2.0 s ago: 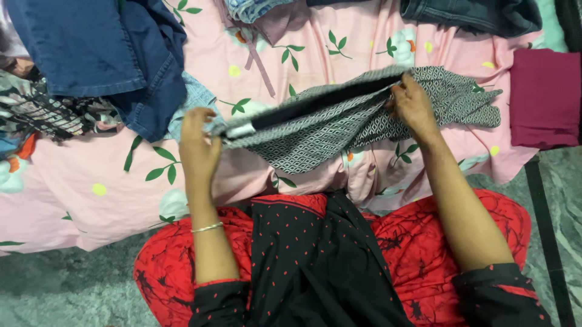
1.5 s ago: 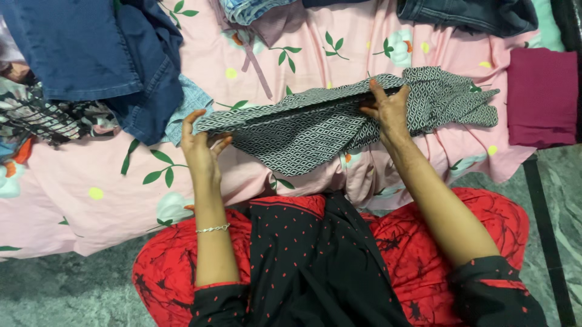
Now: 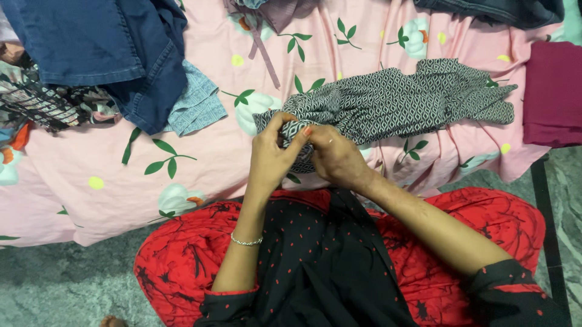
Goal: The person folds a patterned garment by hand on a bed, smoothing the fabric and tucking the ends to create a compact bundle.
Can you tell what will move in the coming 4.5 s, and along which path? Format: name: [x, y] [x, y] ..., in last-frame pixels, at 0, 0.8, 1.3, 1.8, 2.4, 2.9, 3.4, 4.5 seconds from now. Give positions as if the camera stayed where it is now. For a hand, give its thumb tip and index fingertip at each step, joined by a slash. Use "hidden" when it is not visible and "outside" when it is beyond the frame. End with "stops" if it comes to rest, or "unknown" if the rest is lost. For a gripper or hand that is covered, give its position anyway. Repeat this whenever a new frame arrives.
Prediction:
black-and-white patterned pants: [373, 107] [366, 125] [362, 123] [364, 122] [371, 120] [381, 112] [379, 214] [390, 236]
left hand: [305, 132]/[295, 126] [249, 124]/[250, 115] [257, 134]/[264, 123] [247, 130]/[259, 110] [287, 133]/[288, 128] [284, 144]/[290, 113] [334, 151]/[325, 127] [333, 145]/[337, 129]
right hand: [317, 150]/[307, 131] [332, 166]/[318, 145] [314, 189]/[296, 166] [316, 189]/[287, 160] [290, 183]/[301, 143] [319, 153]/[305, 141] [411, 201]/[362, 179] [452, 242]/[414, 225]

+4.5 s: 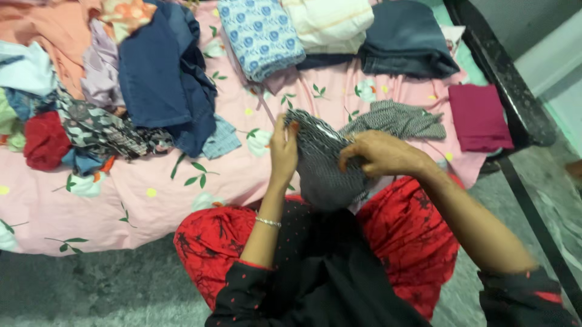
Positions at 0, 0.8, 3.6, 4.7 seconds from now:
black-and-white patterned pants: [335, 173] [385, 207] [280, 105] [313, 102]
left hand: [294, 122]/[297, 117] [401, 143]/[401, 134] [316, 140]/[319, 126] [292, 36]/[288, 33]
right hand: [368, 170]/[348, 167] [472, 231]/[474, 202] [436, 5]/outside [428, 68]/[420, 61]

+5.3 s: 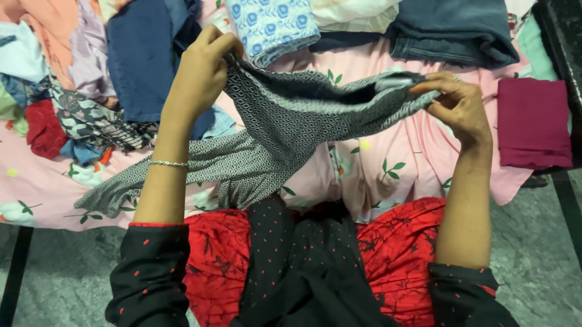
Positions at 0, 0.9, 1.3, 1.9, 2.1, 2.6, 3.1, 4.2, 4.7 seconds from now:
black-and-white patterned pants: [277, 141] [249, 153] [240, 153] [272, 147] [255, 149] [50, 219] outside [112, 201] [310, 150]
left hand: [220, 60]/[240, 51] [295, 144]/[300, 138] [287, 153]/[295, 146] [208, 116]/[202, 110] [133, 102]/[105, 78] outside outside outside [307, 37]/[298, 31]
right hand: [426, 105]/[417, 92] [311, 131]/[311, 118] [325, 111]/[323, 102] [414, 56]/[402, 47] [375, 68]/[371, 46] [40, 109]/[76, 108] outside [279, 184]/[290, 205] [467, 129]/[461, 126]

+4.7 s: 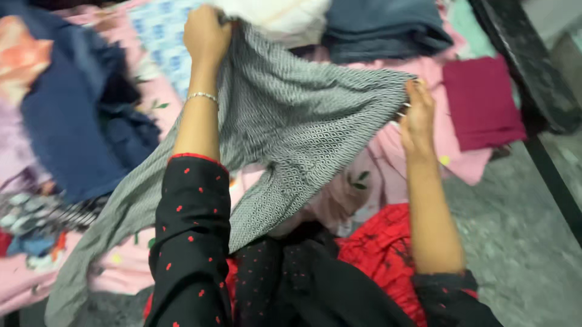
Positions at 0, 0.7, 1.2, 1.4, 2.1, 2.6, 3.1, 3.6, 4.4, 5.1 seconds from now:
black-and-white patterned pants: [268, 141] [259, 134] [211, 146] [211, 146] [247, 159] [232, 146] [229, 147] [226, 152] [192, 155] [187, 153]
left hand: [231, 24]/[221, 20] [219, 25]/[207, 23] [259, 111]/[253, 112] [264, 113]/[260, 110] [243, 120]/[243, 109] [208, 121]/[213, 113] [197, 120]/[200, 115] [199, 128]/[201, 120] [228, 145]/[227, 129] [222, 148]/[219, 124]
right hand: [413, 80]/[407, 78] [343, 88]/[341, 87] [274, 121]/[282, 115] [273, 120]/[279, 116] [273, 128]/[263, 108] [286, 131]/[277, 114] [280, 145]/[255, 126] [278, 147]/[279, 134] [283, 143]/[285, 140] [275, 157]/[277, 146]

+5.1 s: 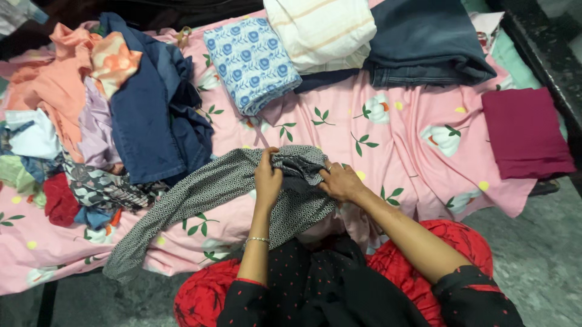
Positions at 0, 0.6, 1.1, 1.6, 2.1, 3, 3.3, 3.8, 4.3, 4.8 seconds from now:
black-and-white patterned pants: [246, 173] [252, 176] [259, 171] [268, 165] [271, 164] [296, 188] [253, 204] outside outside [145, 234]
left hand: [275, 171]/[276, 149] [289, 201]/[280, 196] [305, 203]/[301, 192] [310, 194]/[307, 185] [313, 184]/[305, 175] [292, 145]/[281, 129] [191, 155]/[164, 139] outside outside [158, 249]/[153, 228]
right hand: [321, 184]/[324, 174] [336, 164]/[341, 159] [331, 177]/[329, 156] [343, 161]/[342, 154] [340, 166]/[340, 159] [326, 168]/[313, 159] [239, 174]/[215, 173] outside outside [88, 215]/[31, 219]

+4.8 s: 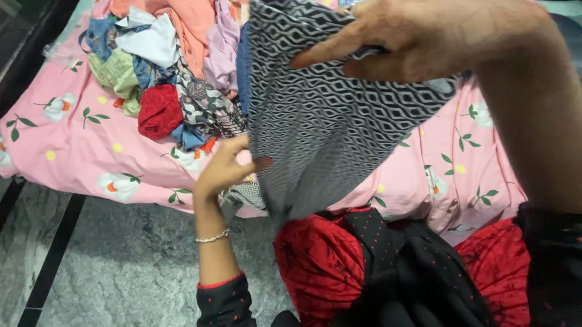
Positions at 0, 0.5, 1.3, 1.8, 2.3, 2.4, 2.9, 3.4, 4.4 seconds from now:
black-and-white patterned pants: [309, 136] [279, 131] [398, 130] [412, 175] [432, 179] [410, 166] [455, 164] [438, 160] [434, 156]
left hand: [271, 165]/[271, 144] [209, 157]/[214, 150] [329, 99]/[311, 103] [404, 150]/[398, 147] [438, 163]/[452, 147] [449, 179]/[459, 160] [325, 168]/[327, 158] [290, 171]/[280, 168] [285, 184]/[272, 175]
right hand: [347, 81]/[292, 65] [382, 62]/[350, 35] [577, 138]/[579, 109] [552, 205]/[549, 186] [537, 183]/[541, 168] [504, 183]/[510, 166] [390, 180]/[383, 166] [306, 169]/[304, 150] [391, 189]/[384, 194]

